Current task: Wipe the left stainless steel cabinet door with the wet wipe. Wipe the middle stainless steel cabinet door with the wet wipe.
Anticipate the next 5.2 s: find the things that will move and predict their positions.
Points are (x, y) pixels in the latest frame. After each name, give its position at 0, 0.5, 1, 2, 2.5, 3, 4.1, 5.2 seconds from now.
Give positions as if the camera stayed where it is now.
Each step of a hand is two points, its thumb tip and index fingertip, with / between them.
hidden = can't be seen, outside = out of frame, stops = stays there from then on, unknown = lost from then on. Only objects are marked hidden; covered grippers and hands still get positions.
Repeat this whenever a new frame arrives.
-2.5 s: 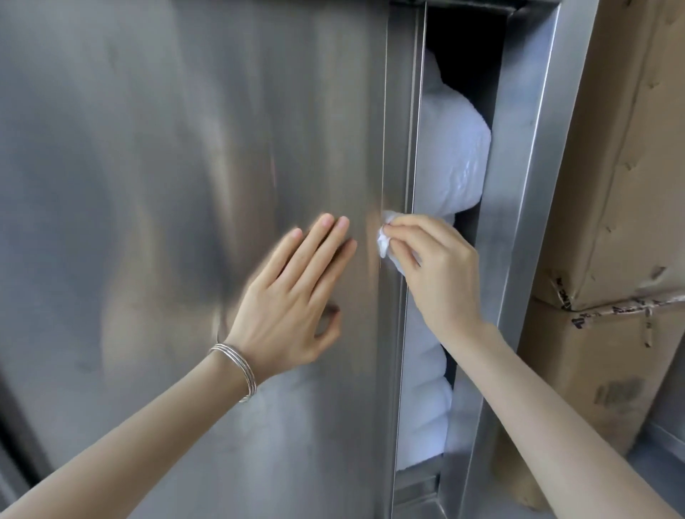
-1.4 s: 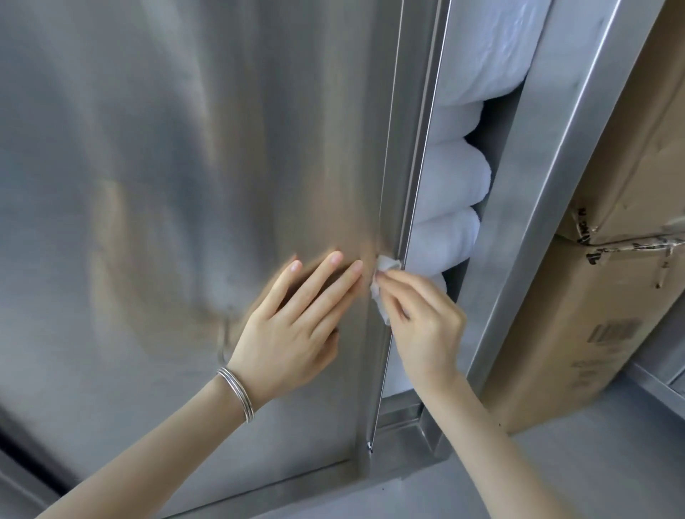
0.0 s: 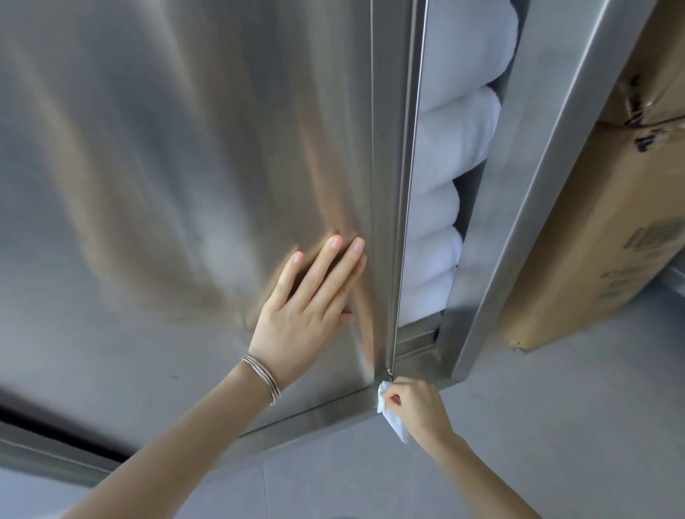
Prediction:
white wet wipe: (392, 412) (482, 370) (559, 326) hidden hidden hidden hidden hidden
large stainless steel cabinet door: (193, 182) (268, 170) (269, 108) hidden hidden hidden hidden hidden
left hand: (342, 296)/(354, 246) (393, 283)/(418, 227) (408, 282)/(434, 239) unknown
right hand: (396, 402)/(393, 405) (487, 377)/(476, 378) (568, 329)/(545, 331) unknown

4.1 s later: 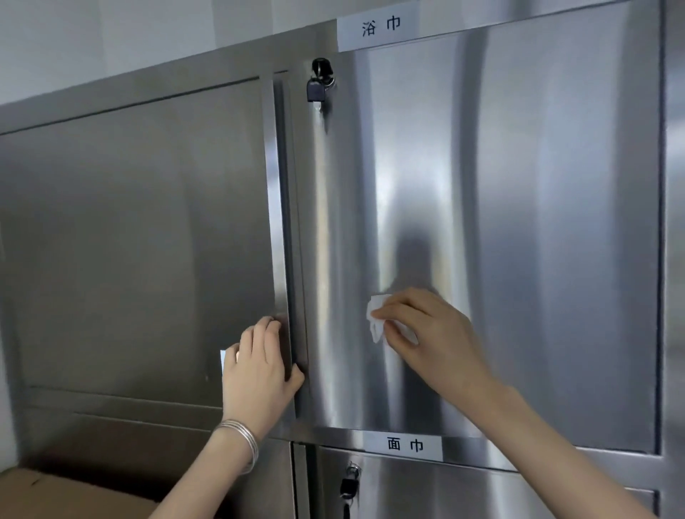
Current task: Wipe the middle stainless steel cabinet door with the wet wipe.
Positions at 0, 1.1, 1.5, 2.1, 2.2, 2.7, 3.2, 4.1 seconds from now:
white wet wipe: (382, 318) (237, 142) outside outside outside outside outside outside
steel locker door with keys (浴巾): (466, 241) outside outside outside outside hidden outside outside
left hand: (293, 376)/(273, 331) (338, 312)/(258, 296) (365, 375)/(248, 338) (373, 387)/(235, 317) (368, 355)/(233, 311) (377, 384)/(236, 340) (368, 386)/(239, 333) (353, 343)/(235, 346)
right hand: (393, 315)/(377, 313) (271, 174)/(237, 129) outside outside outside outside outside outside

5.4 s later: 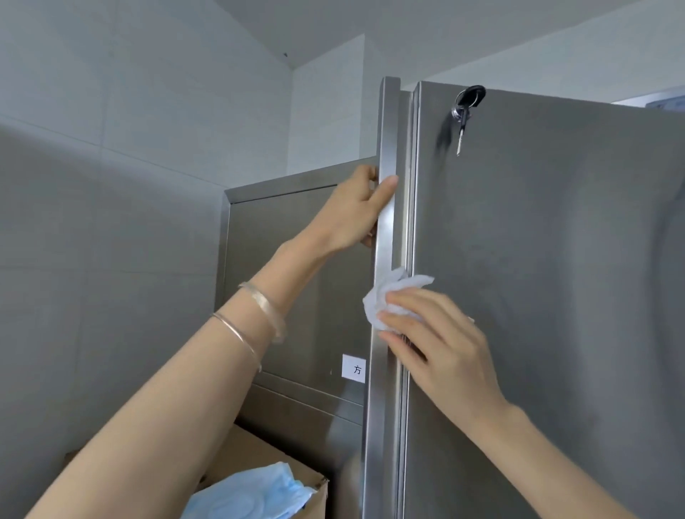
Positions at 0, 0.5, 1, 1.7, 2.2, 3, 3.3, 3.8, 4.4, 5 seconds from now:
white wet wipe: (391, 297) (392, 306) (384, 354) (383, 384) (381, 378) (427, 367) (431, 348) (434, 348) (438, 476) (438, 517)
steel locker door with keys (浴巾): (551, 321) (552, 316) (530, 307) (504, 316) (499, 310) (505, 296) (496, 293) (476, 301) (583, 411) (583, 411)
steel locker door with keys (面巾): hidden hidden (477, 506) (477, 506) (477, 506) (477, 506) (477, 506) (477, 506) (477, 506) outside
left hand: (393, 174)/(383, 189) (394, 181)/(376, 206) (389, 265)/(366, 287) (379, 266)/(363, 289) (378, 266)/(366, 291) (377, 299)/(376, 282) (385, 315)/(381, 291) (386, 333)/(388, 308) (399, 492)/(371, 436) outside/(368, 485)
right hand: (391, 316)/(389, 312) (410, 324)/(389, 321) (403, 371)/(383, 371) (397, 393)/(379, 392) (396, 386)/(378, 384) (436, 372)/(427, 375) (438, 360)/(431, 355) (443, 360)/(434, 355) (439, 484)/(434, 471) outside/(434, 511)

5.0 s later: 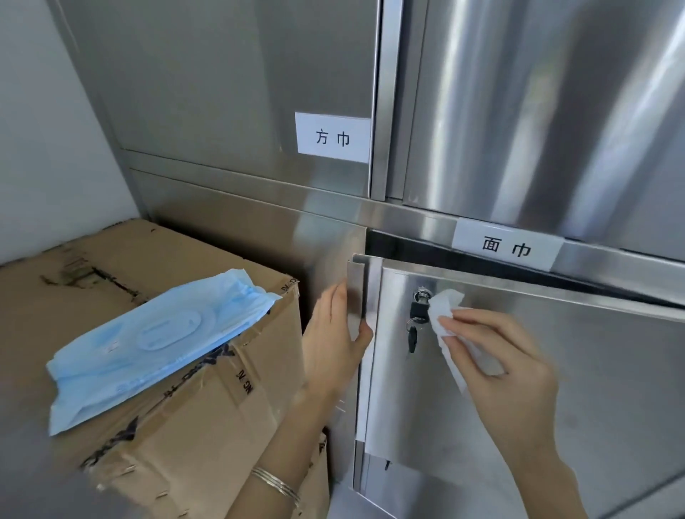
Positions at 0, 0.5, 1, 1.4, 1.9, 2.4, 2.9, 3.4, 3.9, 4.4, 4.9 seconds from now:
white wet wipe: (448, 324) outside (340, 454) (335, 449) outside outside outside outside outside outside outside
steel locker door with keys (面巾): (519, 391) outside outside outside outside outside outside outside outside outside outside
left hand: (364, 319)/(347, 285) (356, 454)/(320, 385) (367, 506)/(340, 517) (355, 495)/outside outside outside outside outside outside outside outside
right hand: (449, 332)/(444, 319) outside (356, 492)/(331, 441) (366, 458)/(334, 448) outside outside outside outside outside outside outside

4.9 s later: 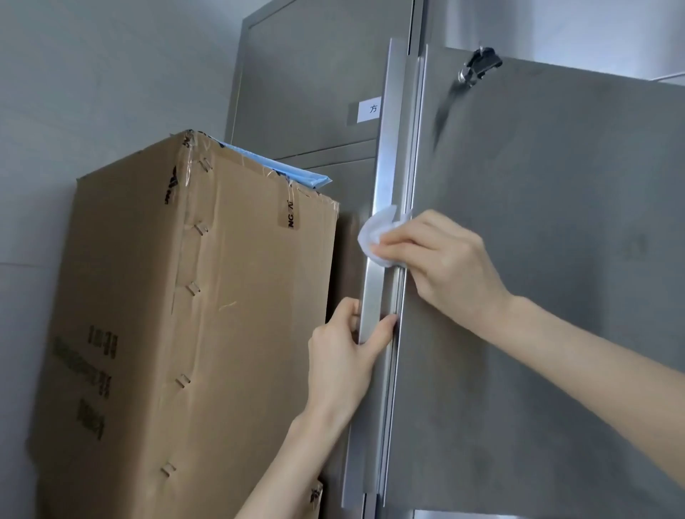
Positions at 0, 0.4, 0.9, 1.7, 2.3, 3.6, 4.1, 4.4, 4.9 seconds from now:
white wet wipe: (379, 234) (381, 230) (375, 278) (374, 328) (383, 343) (377, 452) (494, 345) (499, 350) (500, 347)
steel locker door with keys (面巾): (541, 289) (539, 285) (525, 280) (534, 278) (545, 283) (550, 288) (552, 292) (562, 292) (477, 365)
left hand: (392, 312)/(365, 332) (379, 248)/(379, 280) (387, 186)/(362, 207) (393, 180)/(365, 208) (401, 171)/(368, 202) (383, 204)/(369, 229) (442, 369)/(424, 325) (458, 400)/(444, 348) (396, 397)/(402, 366)
right hand: (410, 240)/(384, 246) (405, 236)/(386, 238) (411, 288)/(378, 290) (419, 331)/(389, 341) (421, 342)/(387, 360) (392, 436)/(374, 463) (520, 353)/(502, 357) (502, 360)/(508, 368) (508, 361)/(502, 361)

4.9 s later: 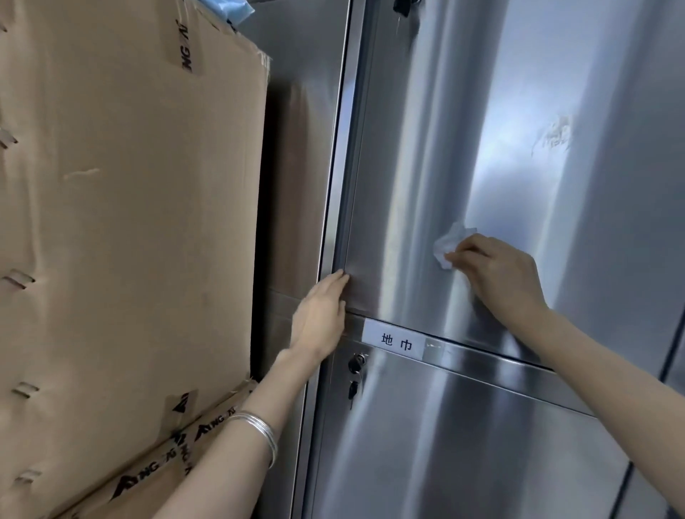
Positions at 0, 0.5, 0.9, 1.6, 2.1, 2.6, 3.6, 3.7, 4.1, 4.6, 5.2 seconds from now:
white wet wipe: (452, 244) (400, 299) (380, 374) (277, 490) (276, 450) (275, 437) (271, 470) (266, 465) (265, 470) (269, 455) (268, 491)
steel locker door with keys (地巾): (466, 444) (466, 444) (428, 497) outside outside outside outside outside outside outside outside
left hand: (337, 300)/(345, 268) (318, 358)/(316, 302) (315, 352)/(311, 310) (290, 512)/(276, 500) (282, 509)/(275, 498) outside/(272, 504) outside/(271, 515) outside/(270, 518) outside outside/(271, 506) (235, 465)/(265, 450)
right hand: (458, 258)/(452, 259) (401, 308)/(398, 310) (383, 378)/(376, 370) (290, 505)/(282, 503) (280, 477)/(267, 466) (271, 462)/(269, 446) (284, 488)/(269, 467) (273, 494)/(265, 453) (260, 489)/(265, 479) (280, 464)/(270, 458) (279, 505)/(276, 492)

